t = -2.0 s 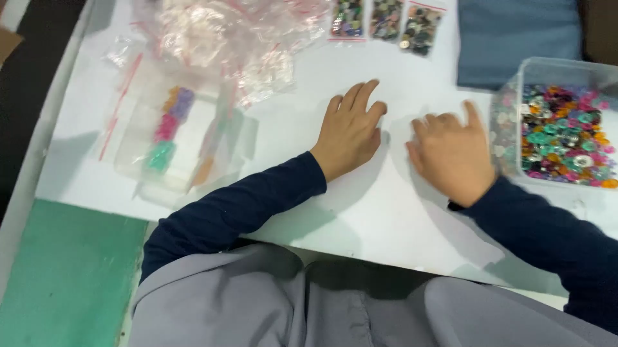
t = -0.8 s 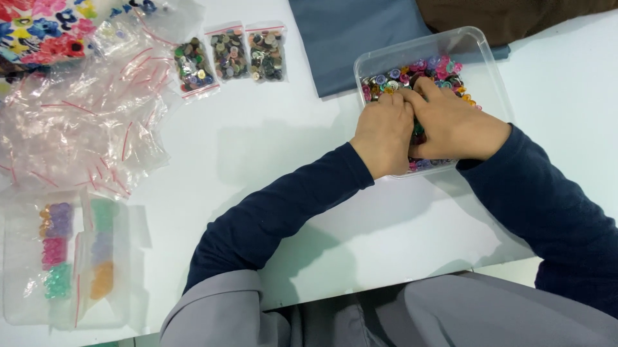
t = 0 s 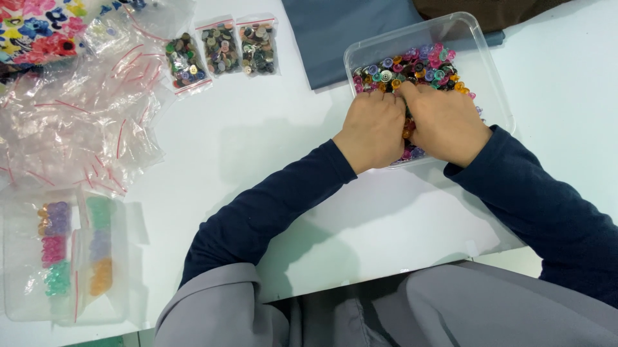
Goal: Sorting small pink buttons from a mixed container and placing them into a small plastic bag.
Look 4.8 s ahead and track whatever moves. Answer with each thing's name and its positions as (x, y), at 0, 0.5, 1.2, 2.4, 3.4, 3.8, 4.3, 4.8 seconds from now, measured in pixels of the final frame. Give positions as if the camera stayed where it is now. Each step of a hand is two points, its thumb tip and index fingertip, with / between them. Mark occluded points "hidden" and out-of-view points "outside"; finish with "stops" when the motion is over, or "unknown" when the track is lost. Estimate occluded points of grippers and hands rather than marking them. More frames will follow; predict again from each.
small pink button: hidden hidden hidden hidden hidden hidden (397, 95) (290, 121)
left hand: (395, 134)/(392, 117) (401, 144)/(395, 104) (405, 115)/(408, 97) (406, 109)/(409, 84) (414, 118)/(403, 77) (409, 102)/(401, 95) (402, 101)/(400, 94) (293, 128)/(284, 120)
right hand: (418, 131)/(410, 104) (411, 126)/(395, 76) (409, 116)/(408, 89) (412, 101)/(404, 61) (405, 92)/(406, 110) (407, 90)/(408, 91) (411, 84)/(404, 83) (312, 174)/(302, 165)

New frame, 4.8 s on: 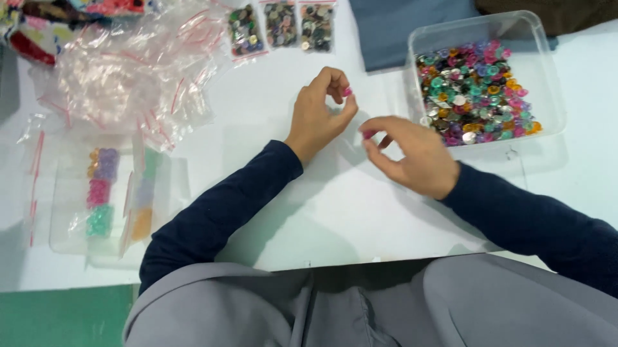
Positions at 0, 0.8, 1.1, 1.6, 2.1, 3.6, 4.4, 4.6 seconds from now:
small pink button: (348, 92) (321, 120) (319, 120) (318, 118) (318, 117) (325, 117) stops
small pink button: (367, 135) (350, 109) stops
left hand: (351, 97)/(346, 87) (327, 123)/(320, 117) (324, 123)/(316, 116) (321, 123)/(316, 115) (321, 121)/(315, 115) (443, 104)/(451, 57) (449, 96)/(453, 67) (456, 95)/(459, 63)
right hand: (367, 141)/(360, 130) (347, 112)/(350, 104) (348, 110)/(351, 103) (347, 109)/(351, 102) (346, 110)/(350, 103) (450, 106)/(445, 54) (460, 94)/(461, 84) (463, 67)/(456, 64)

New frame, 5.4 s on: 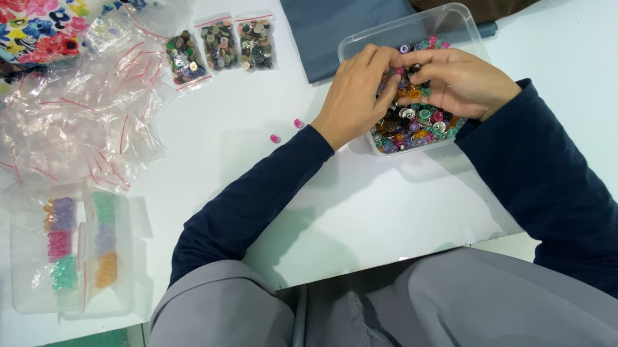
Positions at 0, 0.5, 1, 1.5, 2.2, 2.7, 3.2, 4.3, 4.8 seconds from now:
small pink button: (398, 71) (385, 66) (388, 75) (387, 62) (237, 120) hidden hidden hidden hidden
small pink button: hidden hidden hidden (407, 65) (258, 146) (245, 147) stops
left hand: (395, 76)/(398, 68) (388, 73)/(393, 59) (389, 83)/(390, 77) (388, 70)/(393, 64) (239, 124)/(232, 121) (231, 155)/(228, 149) (231, 156)/(227, 149) (232, 156)/(229, 141) (226, 154)/(225, 143)
right hand: (410, 73)/(385, 65) (409, 69)/(395, 57) (405, 90)/(403, 89) (413, 63)/(401, 57) (258, 147)/(257, 142) (246, 150)/(244, 144) (251, 148)/(247, 138) (284, 134)/(278, 127) (287, 137)/(284, 131)

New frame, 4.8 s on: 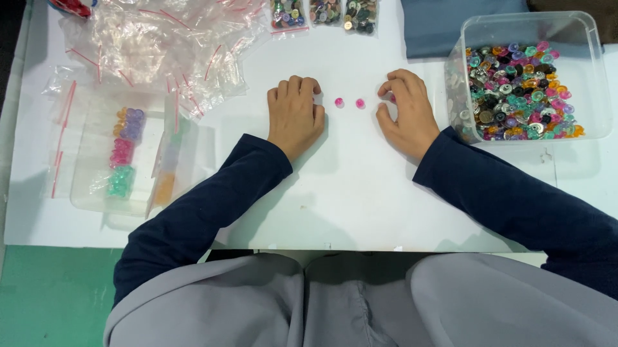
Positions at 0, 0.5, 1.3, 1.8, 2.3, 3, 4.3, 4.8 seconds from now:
small white paper tag: hidden hidden hidden hidden hidden hidden (494, 95) (542, 76)
left hand: (312, 106)/(316, 95) (337, 103)/(335, 97) (366, 98)/(364, 64) (514, 91)/(512, 65) (478, 124)/(491, 77) (485, 96)/(496, 72) (478, 98)/(475, 86) (500, 82)/(514, 57)
right hand: (382, 103)/(382, 97) (355, 107)/(359, 100) (386, 101)/(399, 66) (494, 115)/(504, 67) (476, 135)/(497, 56) (491, 105)/(513, 79) (489, 108)/(500, 78) (538, 77)/(526, 59)

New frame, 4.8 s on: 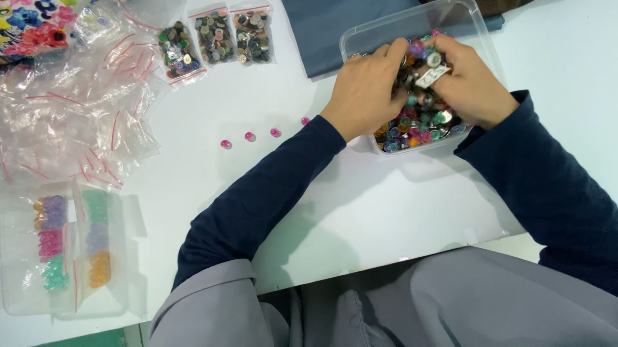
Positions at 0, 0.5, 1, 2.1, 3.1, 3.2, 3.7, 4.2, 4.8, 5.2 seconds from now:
small white paper tag: (432, 76) (447, 62) (453, 56) hidden hidden hidden hidden hidden hidden hidden
left hand: (397, 89)/(399, 63) (404, 82)/(404, 63) (402, 78)/(405, 59) (389, 93)/(403, 73) (406, 120)/(397, 115) (408, 110)/(396, 109) (398, 81)/(404, 72) (396, 89)/(398, 80) (394, 90)/(398, 82) (399, 87)/(400, 81)
right hand: (428, 78)/(412, 63) (423, 71)/(412, 45) (423, 68)/(402, 47) (419, 136)/(404, 110) (410, 148)/(415, 114) (413, 136)/(413, 105) (432, 52)/(421, 56) (418, 102)/(414, 91) (424, 94)/(417, 89) (417, 92)/(419, 90)

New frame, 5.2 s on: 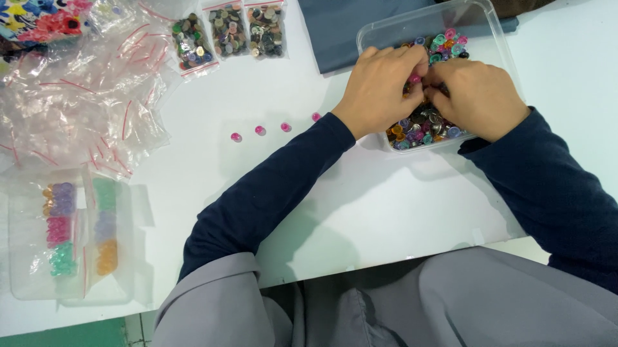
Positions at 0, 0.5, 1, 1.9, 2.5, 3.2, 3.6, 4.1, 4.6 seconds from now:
small pink button: (414, 78) (345, 86) (284, 149) (281, 141) (285, 136) stops
small pink button: hidden (379, 99) (352, 111) (317, 127) (316, 125) hidden hidden (317, 122) (317, 122)
left hand: (415, 84)/(417, 78) (346, 93)/(352, 78) (288, 152)/(281, 146) (300, 149)/(279, 125) (288, 145)/(289, 123) (383, 96)/(378, 45) (425, 144)/(429, 58) (418, 134)/(413, 74) (418, 116)/(421, 76)
right hand: (431, 90)/(434, 88) (375, 101)/(373, 96) (312, 140)/(311, 131) (313, 133)/(304, 117) (313, 134)/(307, 124) (405, 87)/(383, 26) (431, 143)/(437, 50) (423, 144)/(431, 55) (434, 134)/(427, 60)

